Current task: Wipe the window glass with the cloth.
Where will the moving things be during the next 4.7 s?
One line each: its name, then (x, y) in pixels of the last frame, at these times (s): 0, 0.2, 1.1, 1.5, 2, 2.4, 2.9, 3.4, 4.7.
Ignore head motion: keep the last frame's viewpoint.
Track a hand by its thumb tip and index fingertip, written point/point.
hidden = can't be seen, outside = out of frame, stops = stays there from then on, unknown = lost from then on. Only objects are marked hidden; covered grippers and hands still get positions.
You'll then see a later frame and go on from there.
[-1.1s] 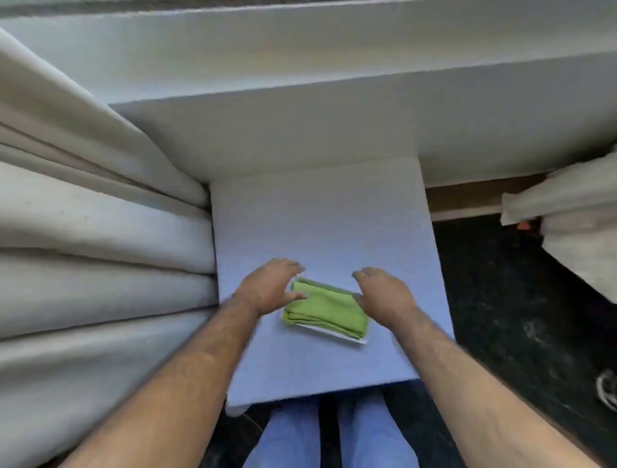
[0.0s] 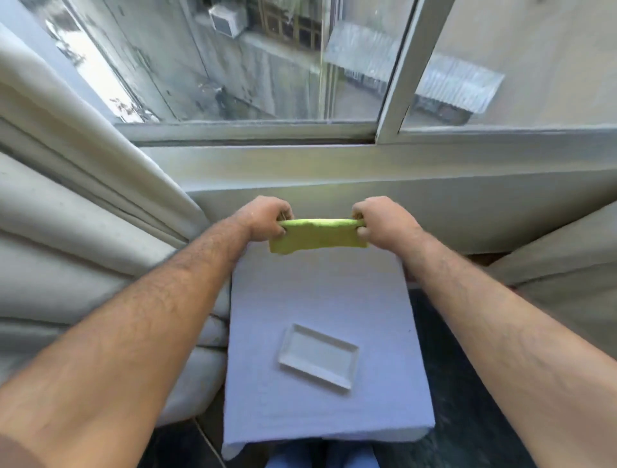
folded green cloth: (319, 234) (311, 107) hidden hidden hidden hidden hidden hidden hidden
left hand: (280, 234)/(287, 224) (255, 113)/(263, 99) unknown
right hand: (365, 230)/(357, 222) (386, 99)/(372, 101) unknown

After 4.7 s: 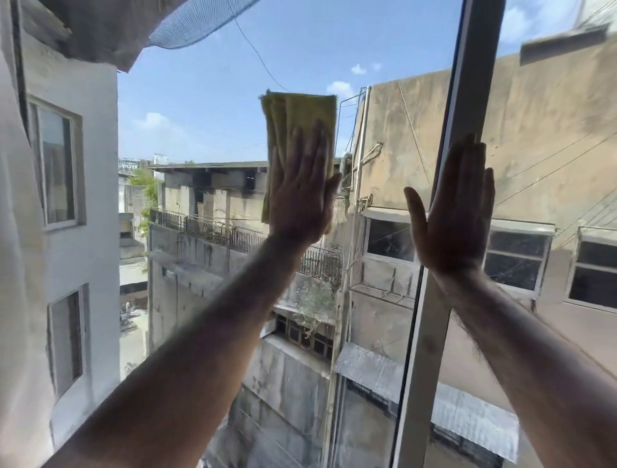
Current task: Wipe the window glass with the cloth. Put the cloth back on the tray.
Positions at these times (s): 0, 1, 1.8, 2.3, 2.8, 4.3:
folded green cloth: (298, 159) (296, 192) (299, 200) (333, 207) (297, 410) outside
left hand: (335, 170)/(317, 130) (333, 199)/(318, 169) (290, 164)/(299, 145) (317, 176)/(294, 171) (248, 407)/(249, 393) outside
right hand: (415, 184)/(471, 144) (413, 183)/(469, 144) (408, 188)/(466, 146) (351, 255)/(364, 246) (342, 421)/(342, 415) outside

